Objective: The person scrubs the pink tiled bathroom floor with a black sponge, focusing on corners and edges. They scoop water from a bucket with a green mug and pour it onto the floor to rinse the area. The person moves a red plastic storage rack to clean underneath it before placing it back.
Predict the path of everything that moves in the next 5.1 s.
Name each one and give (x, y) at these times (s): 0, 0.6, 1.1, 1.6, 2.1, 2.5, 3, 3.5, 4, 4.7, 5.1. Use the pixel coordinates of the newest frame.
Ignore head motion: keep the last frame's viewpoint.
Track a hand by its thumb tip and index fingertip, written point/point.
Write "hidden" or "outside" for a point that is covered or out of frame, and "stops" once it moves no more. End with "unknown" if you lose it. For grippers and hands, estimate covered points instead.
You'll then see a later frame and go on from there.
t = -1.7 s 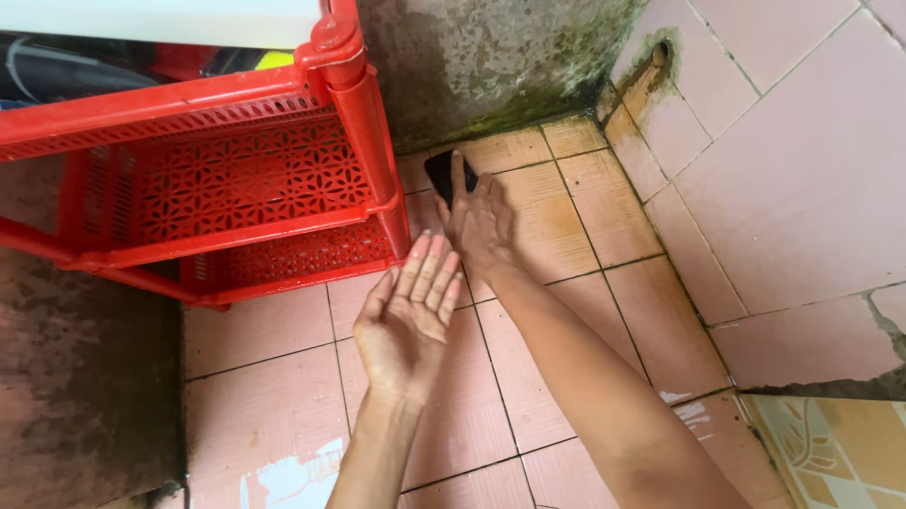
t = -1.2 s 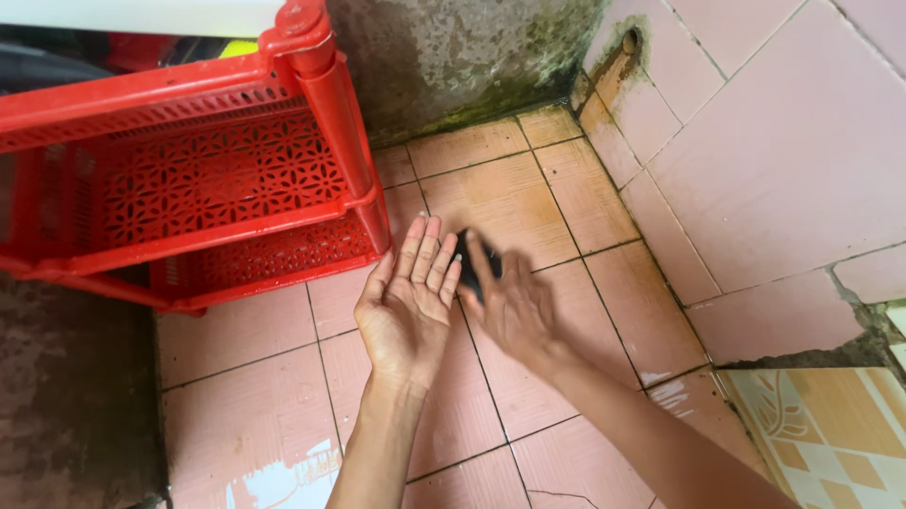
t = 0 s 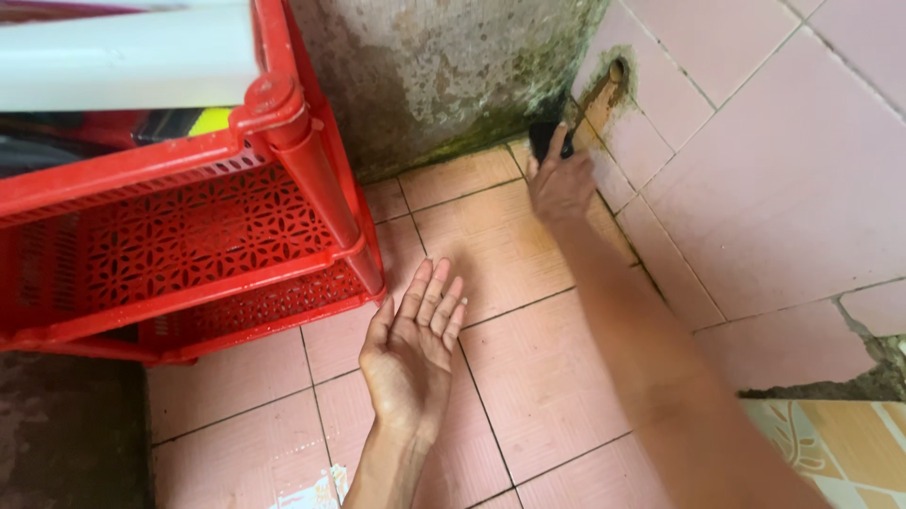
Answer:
black scrubbing sponge: (551, 141) (505, 157) (413, 190) (555, 143) (417, 225) (566, 187) (432, 293) (455, 204) (399, 205) (425, 249) (441, 182)
left hand: (389, 296)/(433, 261) (391, 290)/(434, 255) (391, 274)/(436, 238) (394, 273)/(438, 239) (389, 275)/(435, 235) (390, 292)/(438, 253) (356, 300)/(406, 256) (345, 311)/(394, 272) (353, 313)/(399, 275) (367, 309)/(415, 271) (372, 310)/(416, 275)
right hand: (529, 160)/(567, 124) (498, 185)/(520, 138) (423, 219)/(421, 175) (535, 160)/(573, 123) (430, 254)/(429, 205) (541, 204)/(581, 166) (449, 328)/(451, 297) (447, 232)/(465, 174) (403, 233)/(409, 175) (444, 297)/(433, 227) (430, 211)/(455, 157)

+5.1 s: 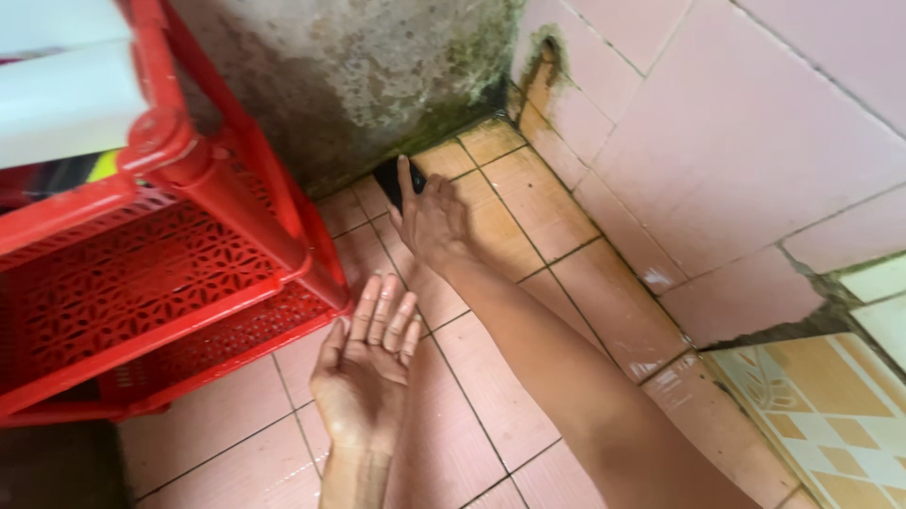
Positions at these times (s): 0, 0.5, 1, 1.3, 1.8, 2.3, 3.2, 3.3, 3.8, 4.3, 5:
black scrubbing sponge: (399, 181) (504, 281) (402, 168) (470, 255) (465, 179) (596, 282) (542, 203) (556, 239) (528, 209) (502, 141) (515, 128)
left hand: (339, 319)/(380, 278) (366, 320)/(405, 277) (344, 320)/(396, 291) (365, 286)/(418, 277) (396, 219)/(438, 227) (411, 218)/(459, 206) (398, 233)/(439, 214) (405, 236)/(442, 214) (402, 226)/(435, 212) (386, 228)/(421, 214) (391, 247)/(429, 230)
right hand: (393, 212)/(409, 155) (495, 311)/(506, 245) (392, 195)/(408, 142) (462, 286)/(475, 225) (451, 215)/(474, 158) (579, 308)/(611, 252) (525, 218)/(564, 177) (534, 257)/(576, 212) (515, 236)/(543, 183) (490, 165)/(513, 117) (503, 153)/(526, 107)

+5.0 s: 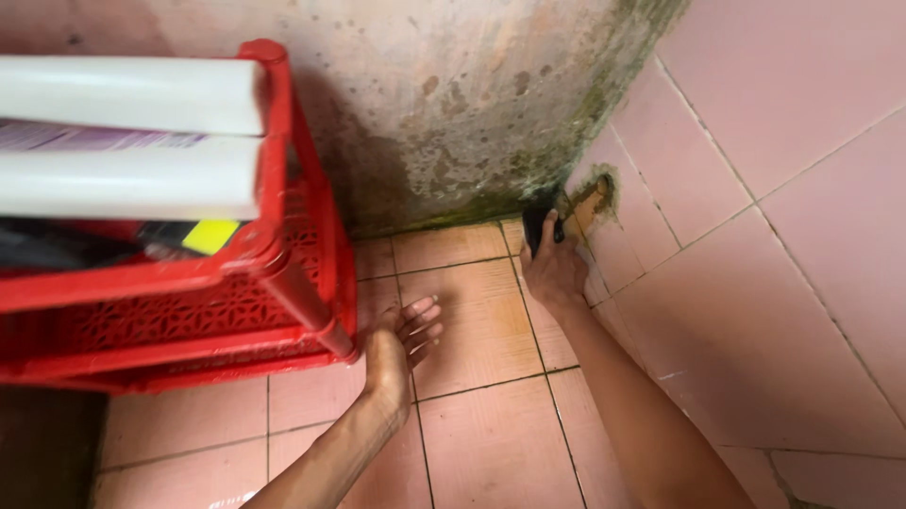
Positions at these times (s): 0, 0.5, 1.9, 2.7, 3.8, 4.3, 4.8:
black scrubbing sponge: (542, 228) (450, 336) (487, 279) (497, 236) (398, 285) (517, 253) (491, 262)
left hand: (393, 311)/(433, 305) (376, 320)/(418, 312) (354, 305)/(387, 291) (352, 305)/(382, 288) (358, 279)/(378, 261) (364, 280)/(390, 269) (369, 284)/(396, 271)
right hand: (524, 247)/(558, 213) (445, 366)/(452, 304) (470, 303)/(497, 255) (475, 256)/(508, 215) (405, 310)/(404, 258) (505, 276)/(532, 226) (480, 283)/(506, 240)

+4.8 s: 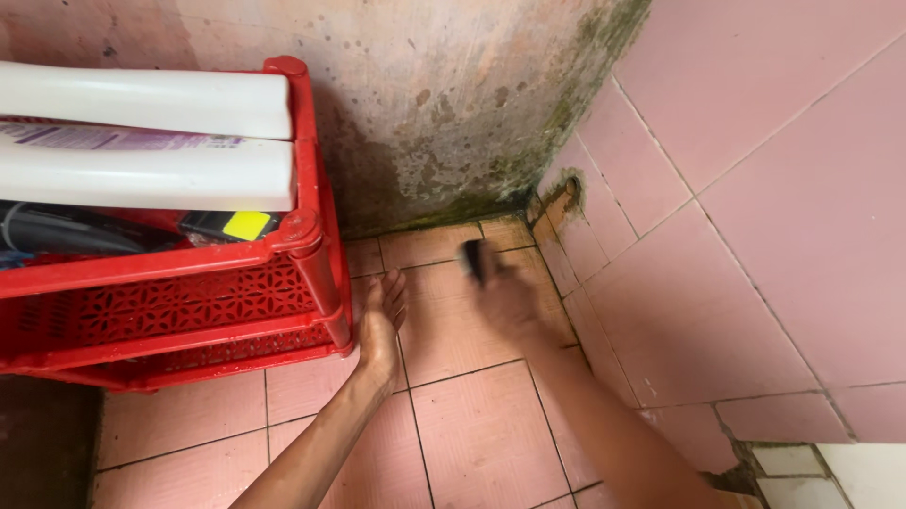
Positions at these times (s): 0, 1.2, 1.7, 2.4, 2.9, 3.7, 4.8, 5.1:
black scrubbing sponge: (480, 262) (465, 281) (466, 243) (393, 273) (468, 299) (495, 321) (520, 366) (512, 277)
left hand: (372, 284)/(394, 272) (365, 286)/(390, 273) (364, 292)/(384, 279) (364, 285)/(375, 270) (373, 286)/(389, 271) (383, 283)/(404, 273) (389, 283)/(418, 276) (395, 281)/(424, 274)
right hand: (471, 282)/(493, 241) (457, 303)/(476, 256) (454, 265)/(477, 221) (397, 304)/(399, 251) (464, 325)/(471, 270) (487, 349)/(503, 293) (512, 391)/(528, 334) (501, 299)/(525, 255)

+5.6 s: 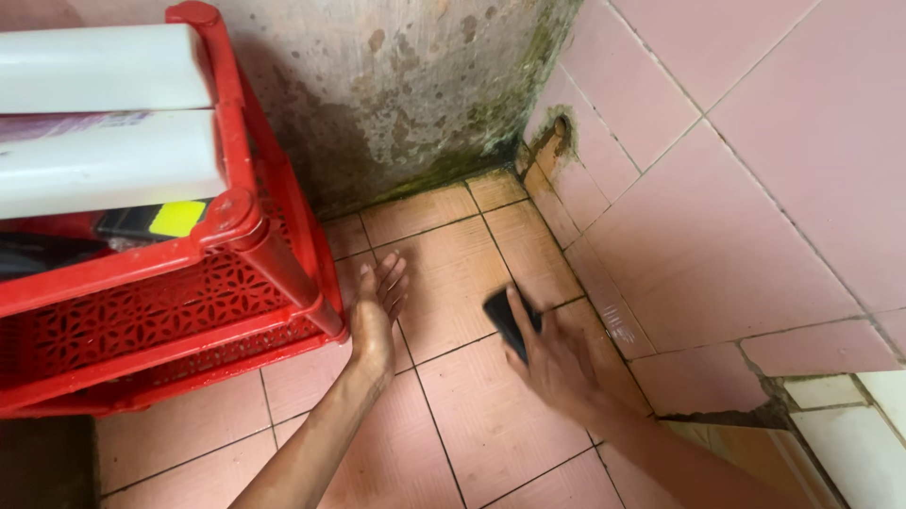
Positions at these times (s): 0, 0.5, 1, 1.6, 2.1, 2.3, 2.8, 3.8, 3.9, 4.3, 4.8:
black scrubbing sponge: (511, 317) (481, 194) (538, 311) (494, 181) (542, 302) (501, 242) (508, 240) (500, 204) (510, 238) (515, 264) (470, 216)
left hand: (364, 265)/(396, 253) (364, 267)/(397, 254) (361, 267)/(397, 254) (359, 264)/(395, 248) (366, 258)/(405, 244) (366, 255)/(405, 241) (361, 262)/(394, 246) (374, 245)/(408, 229) (374, 244)/(408, 229) (355, 228)/(397, 206) (346, 218)/(408, 199)
right hand: (506, 349)/(515, 286) (471, 224)/(492, 174) (528, 339)/(544, 279) (481, 209)/(501, 159) (532, 328)/(550, 270) (491, 267)/(508, 214) (502, 266)/(515, 213) (493, 231)/(510, 178) (505, 267)/(517, 210) (504, 291)/(526, 233) (463, 241)/(481, 191)

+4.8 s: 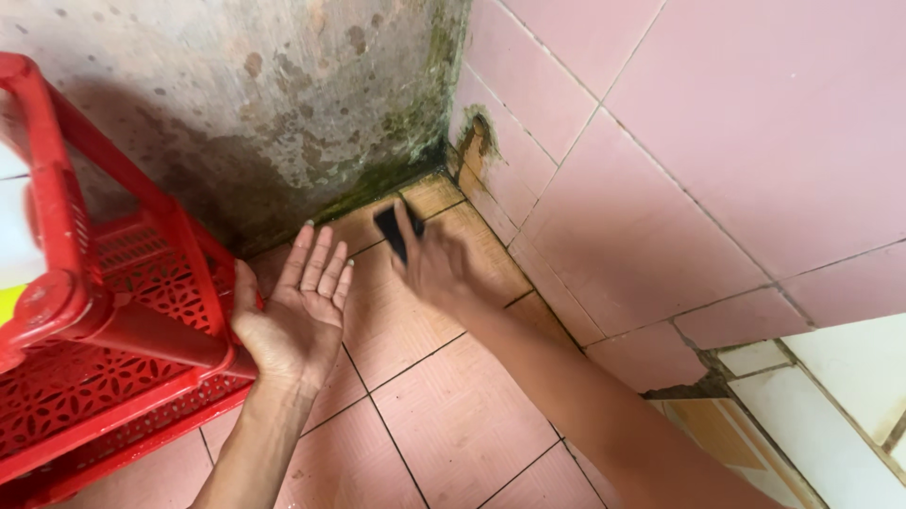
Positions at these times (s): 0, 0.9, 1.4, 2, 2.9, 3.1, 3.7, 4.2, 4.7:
black scrubbing sponge: (399, 228) (409, 209) (446, 339) (413, 208) (383, 205) (318, 275) (432, 194) (425, 216) (439, 289)
left hand: (236, 257)/(314, 224) (258, 246)/(324, 228) (269, 236)/(332, 217) (270, 253)/(320, 232) (271, 283)/(319, 260) (269, 283)/(319, 262) (277, 285)/(327, 266) (279, 281)/(330, 263) (290, 278)/(342, 262)
right hand: (395, 254)/(406, 201) (399, 232)/(416, 176) (443, 370)/(446, 305) (407, 232)/(421, 181) (376, 240)/(388, 180) (334, 297)/(326, 235) (416, 221)/(439, 169) (421, 238)/(436, 189) (437, 317)/(440, 255)

